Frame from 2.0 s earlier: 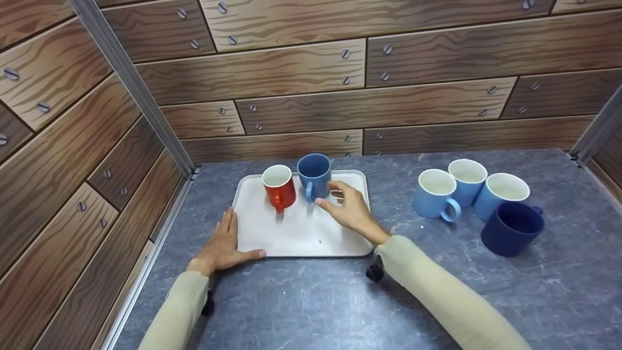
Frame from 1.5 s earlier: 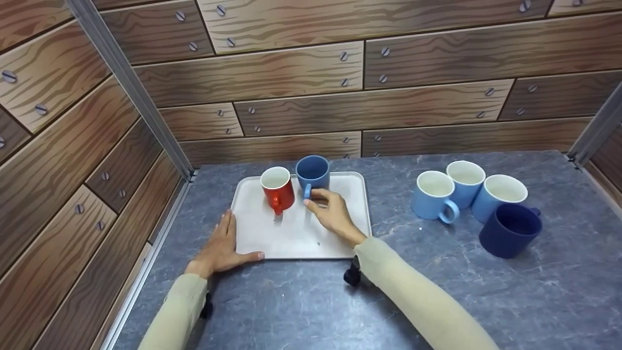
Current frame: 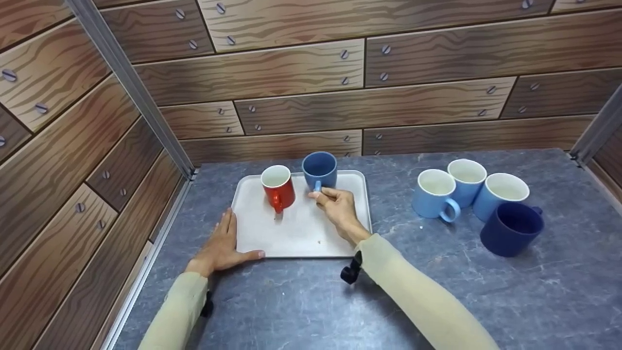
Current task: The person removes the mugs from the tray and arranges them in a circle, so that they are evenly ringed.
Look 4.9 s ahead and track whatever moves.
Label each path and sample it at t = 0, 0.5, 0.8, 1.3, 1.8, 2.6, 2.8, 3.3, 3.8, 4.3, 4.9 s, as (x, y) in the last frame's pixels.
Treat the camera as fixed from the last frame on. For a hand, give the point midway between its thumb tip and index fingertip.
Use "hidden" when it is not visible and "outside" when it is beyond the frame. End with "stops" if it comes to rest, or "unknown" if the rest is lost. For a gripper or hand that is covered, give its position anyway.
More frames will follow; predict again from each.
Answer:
medium-blue mug with blue interior: (320, 172) (331, 176) (340, 180) (358, 191) (382, 206) (429, 223) (436, 224) (446, 228) (449, 231) (450, 231) (447, 226)
right hand: (321, 196) (337, 201) (348, 207) (369, 219) (396, 235) (442, 255) (449, 257) (461, 260) (472, 260) (485, 251) (486, 240)

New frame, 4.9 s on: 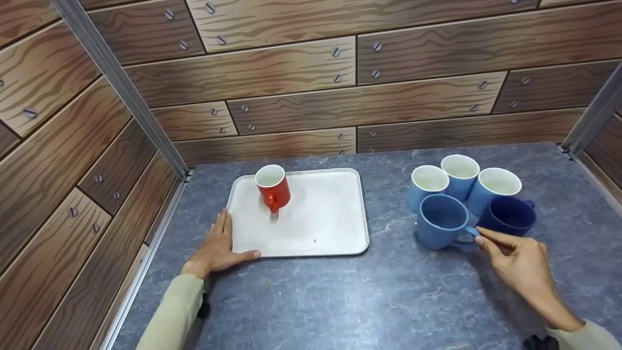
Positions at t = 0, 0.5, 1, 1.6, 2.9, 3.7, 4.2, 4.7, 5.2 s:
red mug with white interior: (272, 188) (272, 188) (272, 188) (272, 188) (272, 188) (272, 185) (272, 186) (276, 188) (298, 195)
right hand: (480, 235) (473, 230) (474, 221) (475, 215) (331, 193) (283, 202) (278, 206) (284, 206) (312, 213)

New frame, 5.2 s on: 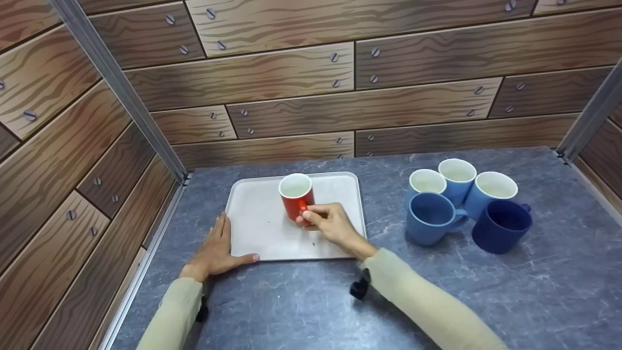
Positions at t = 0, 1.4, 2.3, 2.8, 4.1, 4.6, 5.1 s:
red mug with white interior: (297, 198) (397, 236) (456, 262) (475, 260) (481, 259) (480, 258) (476, 249)
right hand: (311, 217) (424, 265) (490, 294) (503, 290) (508, 288) (504, 286) (513, 267)

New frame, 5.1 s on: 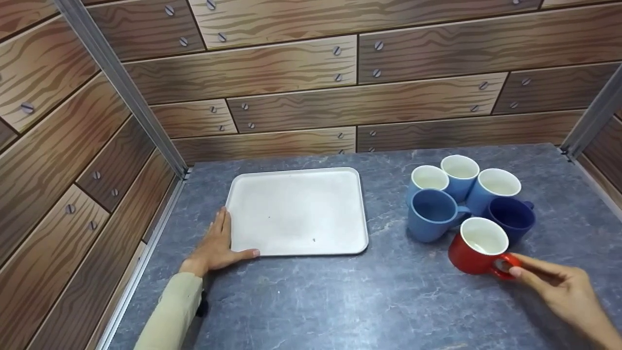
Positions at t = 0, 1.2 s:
right hand: (515, 264) (516, 247)

